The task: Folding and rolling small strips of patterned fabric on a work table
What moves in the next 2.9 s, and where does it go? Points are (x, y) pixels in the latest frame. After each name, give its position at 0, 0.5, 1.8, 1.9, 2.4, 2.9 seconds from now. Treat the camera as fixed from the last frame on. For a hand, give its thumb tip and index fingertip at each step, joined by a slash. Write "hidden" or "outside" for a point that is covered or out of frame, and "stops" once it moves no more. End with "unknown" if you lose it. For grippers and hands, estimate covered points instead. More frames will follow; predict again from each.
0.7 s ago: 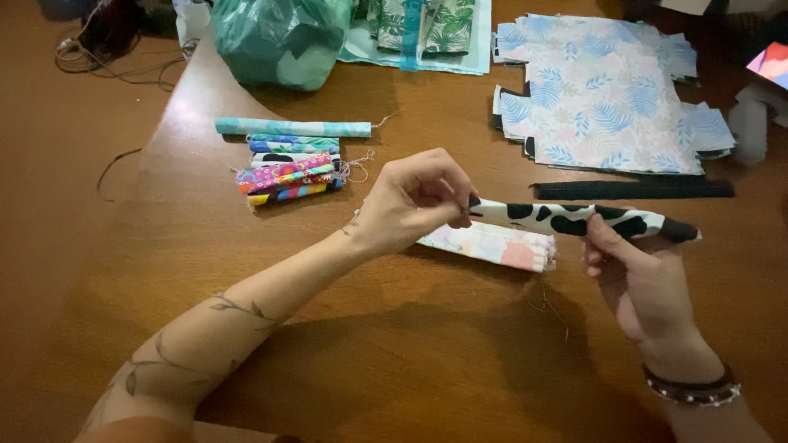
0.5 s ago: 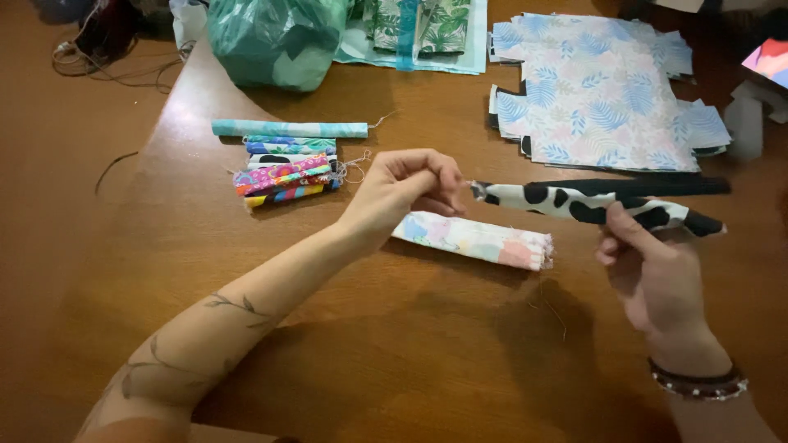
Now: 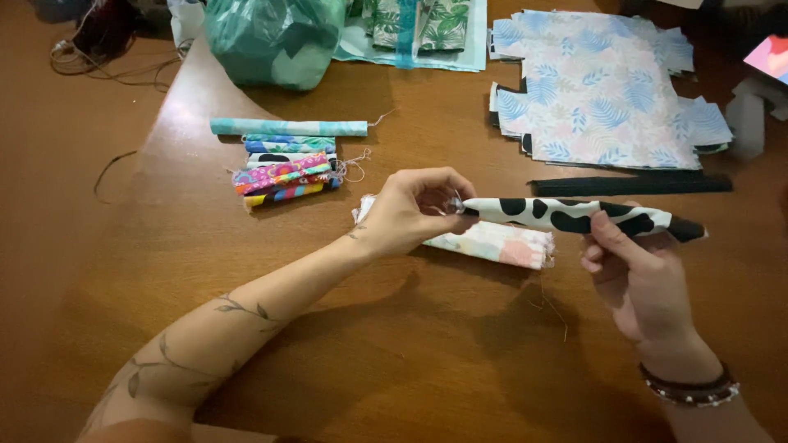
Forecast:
black and white cow-print fabric strip: (581, 217) (583, 215) (557, 245) (550, 253) (553, 238) (550, 237)
left hand: (476, 221)/(472, 206) (472, 197)/(467, 179) (451, 182)/(456, 181) (449, 188)/(451, 187) (442, 185)/(441, 195) (436, 150)/(429, 198)
right hand: (595, 219)/(604, 230) (590, 219)/(589, 226) (554, 257)/(572, 269) (543, 268)/(561, 270) (556, 249)/(576, 264) (565, 249)/(577, 259)

